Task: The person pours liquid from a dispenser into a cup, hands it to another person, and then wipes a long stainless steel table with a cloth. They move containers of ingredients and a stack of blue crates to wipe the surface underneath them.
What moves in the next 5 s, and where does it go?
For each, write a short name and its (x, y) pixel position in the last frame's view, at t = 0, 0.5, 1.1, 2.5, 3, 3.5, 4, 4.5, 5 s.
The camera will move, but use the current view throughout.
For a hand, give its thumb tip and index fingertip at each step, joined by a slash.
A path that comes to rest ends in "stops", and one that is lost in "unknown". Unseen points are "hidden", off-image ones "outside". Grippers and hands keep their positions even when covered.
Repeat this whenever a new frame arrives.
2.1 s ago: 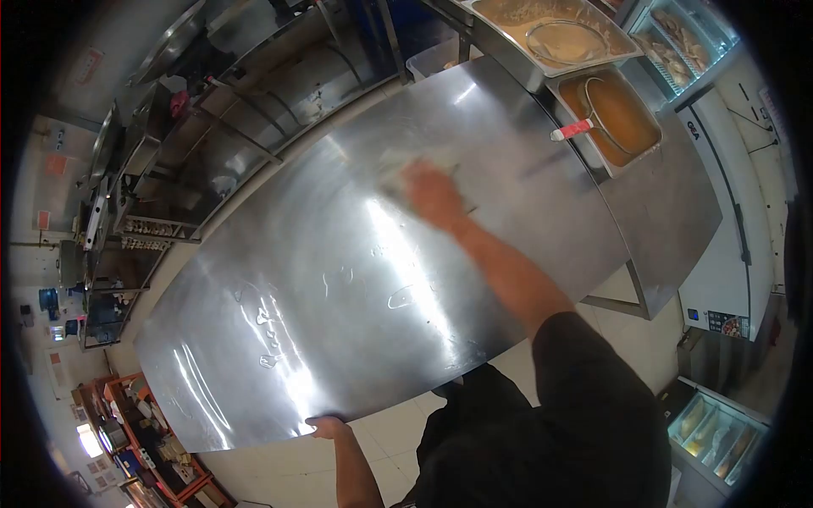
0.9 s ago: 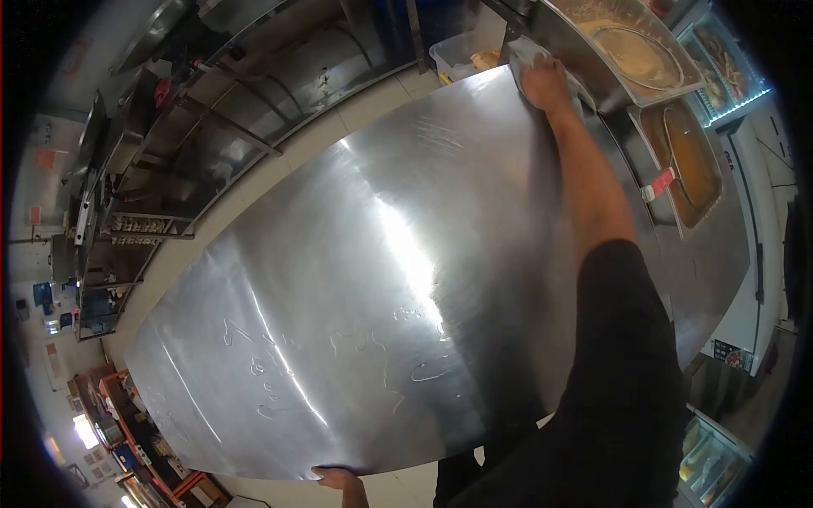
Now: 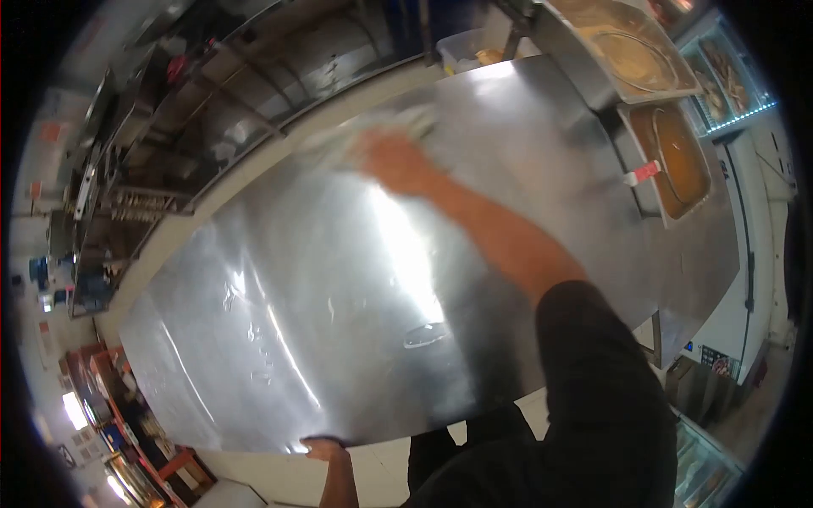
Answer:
grey-green cloth: (371, 142) (333, 212) (414, 259) (455, 361) (476, 356) (489, 349) (476, 362) (462, 368) (477, 369)
left hand: (299, 435)/(311, 445) (298, 437)/(306, 448) (301, 437)/(307, 445) (302, 437)/(307, 443) (302, 439)/(308, 446) (305, 432)/(308, 443) (390, 423)/(380, 417) (397, 418)/(391, 414) (411, 417)/(411, 411)
right hand: (367, 162)/(359, 144) (337, 188)/(336, 195) (393, 279)/(390, 246) (453, 365)/(454, 342) (454, 370)/(453, 348) (485, 339)/(489, 324) (461, 360)/(464, 353) (452, 375)/(450, 370) (461, 364)/(463, 356)

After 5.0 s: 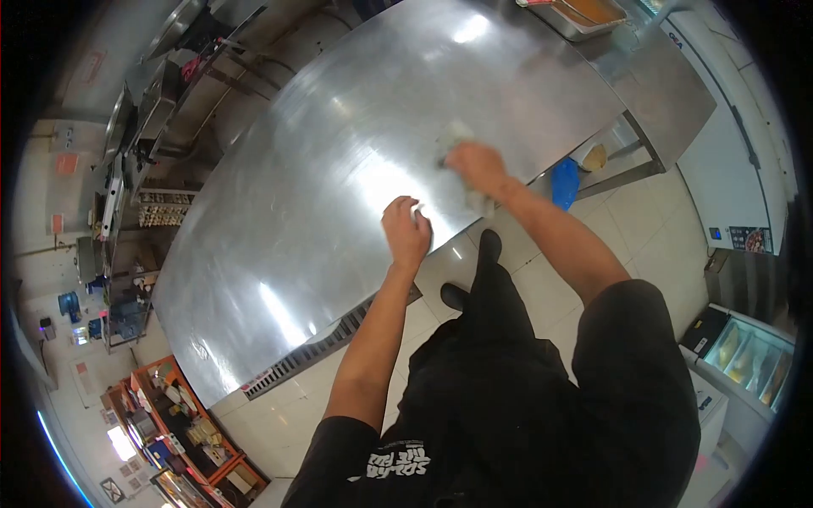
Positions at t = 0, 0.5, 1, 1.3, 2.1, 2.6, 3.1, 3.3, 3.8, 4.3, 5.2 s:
grey-green cloth: (470, 163) (516, 127) (413, 176) (513, 150) (614, 97) (531, 31) (485, 17) outside (398, 46) (255, 150) (236, 224)
left hand: (418, 209)/(416, 197) (449, 176)/(442, 156) (376, 182)/(362, 172) (328, 288)/(310, 284) (328, 286)/(311, 282) (323, 281)/(311, 288) (320, 282)/(306, 290) (323, 285)/(311, 291) (321, 280)/(306, 287) (320, 286)/(307, 290) (250, 339)/(243, 338)
right hand: (453, 155)/(454, 154) (504, 143)/(508, 108) (409, 194)/(407, 170) (493, 150)/(500, 128) (600, 87)/(621, 91) (510, 23)/(525, 12) (463, 19)/(478, 2) outside (385, 52)/(386, 39) (242, 165)/(247, 148) (231, 240)/(227, 216)

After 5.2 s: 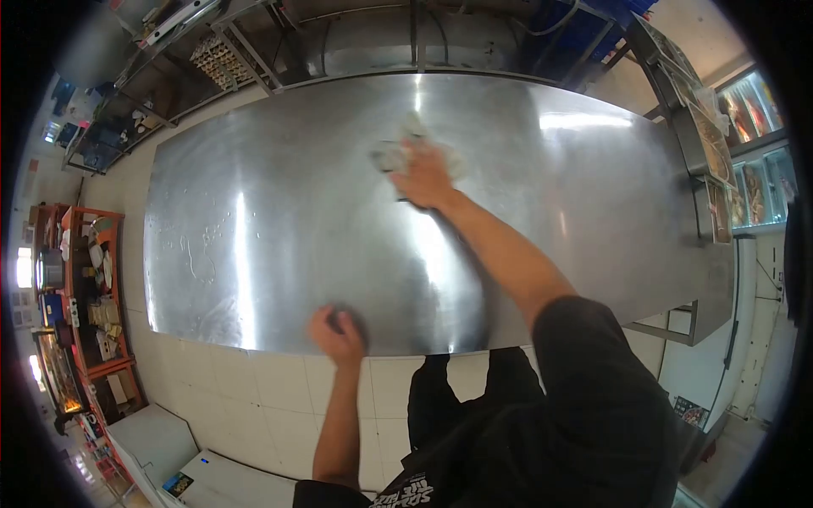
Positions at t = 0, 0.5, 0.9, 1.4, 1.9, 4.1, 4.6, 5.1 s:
grey-green cloth: (415, 157) (363, 92) (489, 155) (419, 243) (553, 272) (686, 301) (685, 270) (503, 272)
left hand: (342, 311)/(328, 305) (327, 307)/(317, 299) (327, 307)/(317, 300) (324, 308)/(318, 299) (328, 311)/(321, 301) (373, 322)/(361, 350) (378, 325)/(370, 350) (397, 338)/(369, 343)
right hand: (393, 170)/(407, 139) (333, 91)/(356, 70) (472, 144)/(487, 134) (382, 268)/(385, 236) (532, 256)/(549, 250) (681, 297)/(686, 301) (678, 251)/(682, 254) (478, 280)/(475, 260)

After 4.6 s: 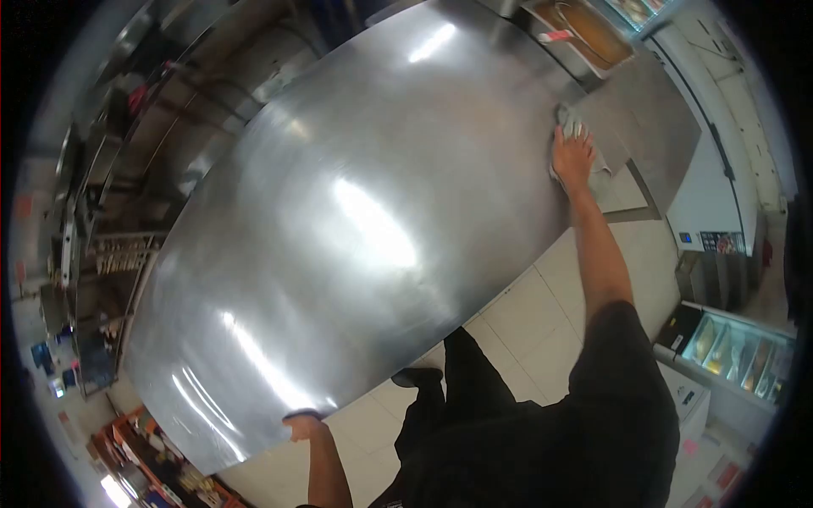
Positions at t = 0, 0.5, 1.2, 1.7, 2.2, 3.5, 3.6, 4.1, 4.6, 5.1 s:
grey-green cloth: (578, 146) (304, 349) (213, 367) (208, 433) (202, 463) (181, 375) (176, 380) (135, 368) (150, 402) (140, 377)
left hand: (281, 417)/(296, 430) (294, 420)/(290, 427) (399, 499)/(405, 500) outside/(354, 507) (259, 486)/(260, 484) (205, 469)/(212, 469) stops
right hand: (546, 132)/(561, 125) (293, 366)/(276, 357) (206, 372)/(203, 361) (196, 437)/(198, 423) (201, 467)/(192, 459) (178, 382)/(179, 366) (173, 386)/(174, 371) (129, 374)/(132, 363) (149, 412)/(149, 405) (143, 385)/(135, 374)

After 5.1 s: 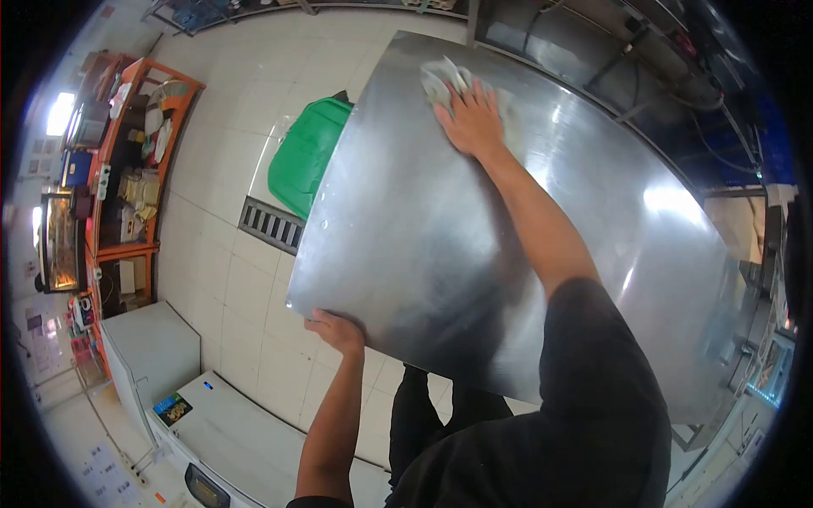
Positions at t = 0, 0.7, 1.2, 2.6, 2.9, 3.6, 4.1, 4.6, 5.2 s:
grey-green cloth: (465, 102) (500, 89) (616, 288) (465, 96) (313, 204) (504, 78) (340, 259) (408, 116) (549, 330)
left hand: (314, 308)/(308, 309) (313, 306)/(309, 308) (314, 307)/(313, 311) (315, 301)/(309, 307) (312, 304)/(311, 310) (315, 308)/(309, 309) (317, 310)/(312, 306) (305, 379)/(299, 368) (286, 399)/(283, 387)
right hand: (442, 107)/(451, 81) (482, 79)/(501, 75) (601, 274)/(615, 267) (440, 94)/(438, 88) (349, 144)/(331, 147) (483, 72)/(498, 68) (334, 285)/(326, 255) (386, 114)/(408, 103) (545, 340)/(569, 333)

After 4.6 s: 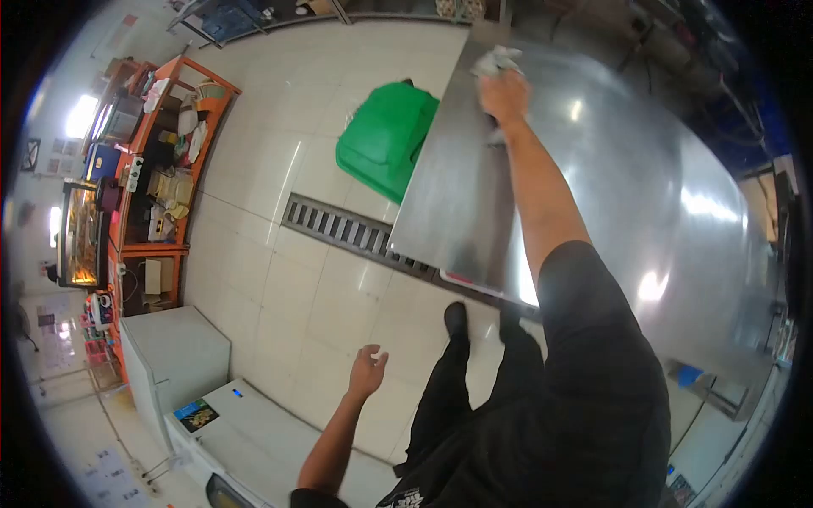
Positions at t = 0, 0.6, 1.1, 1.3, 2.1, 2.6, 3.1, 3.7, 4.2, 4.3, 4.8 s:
grey-green cloth: (500, 79) (633, 261) (436, 191) (520, 181) (423, 177) (711, 247) (539, 181) (670, 433) (646, 307) (644, 291) (750, 334)
left hand: (387, 350)/(378, 340) (355, 382)/(351, 369) (407, 350)/(401, 337) (383, 359)/(368, 345) (399, 367)/(379, 356) (381, 365)/(377, 364) (425, 328)/(421, 323) (429, 364)/(428, 363) (495, 392)/(490, 379) (501, 389)/(492, 383) (565, 401)/(557, 400)
right hand: (485, 74)/(498, 70) (632, 271)/(650, 262) (430, 216)/(431, 186) (528, 187)/(545, 170) (411, 174)/(405, 157) (708, 237)/(710, 246) (541, 192)/(537, 174) (684, 429)/(686, 430) (638, 323)/(644, 303) (639, 305)/(646, 284) (749, 328)/(751, 331)

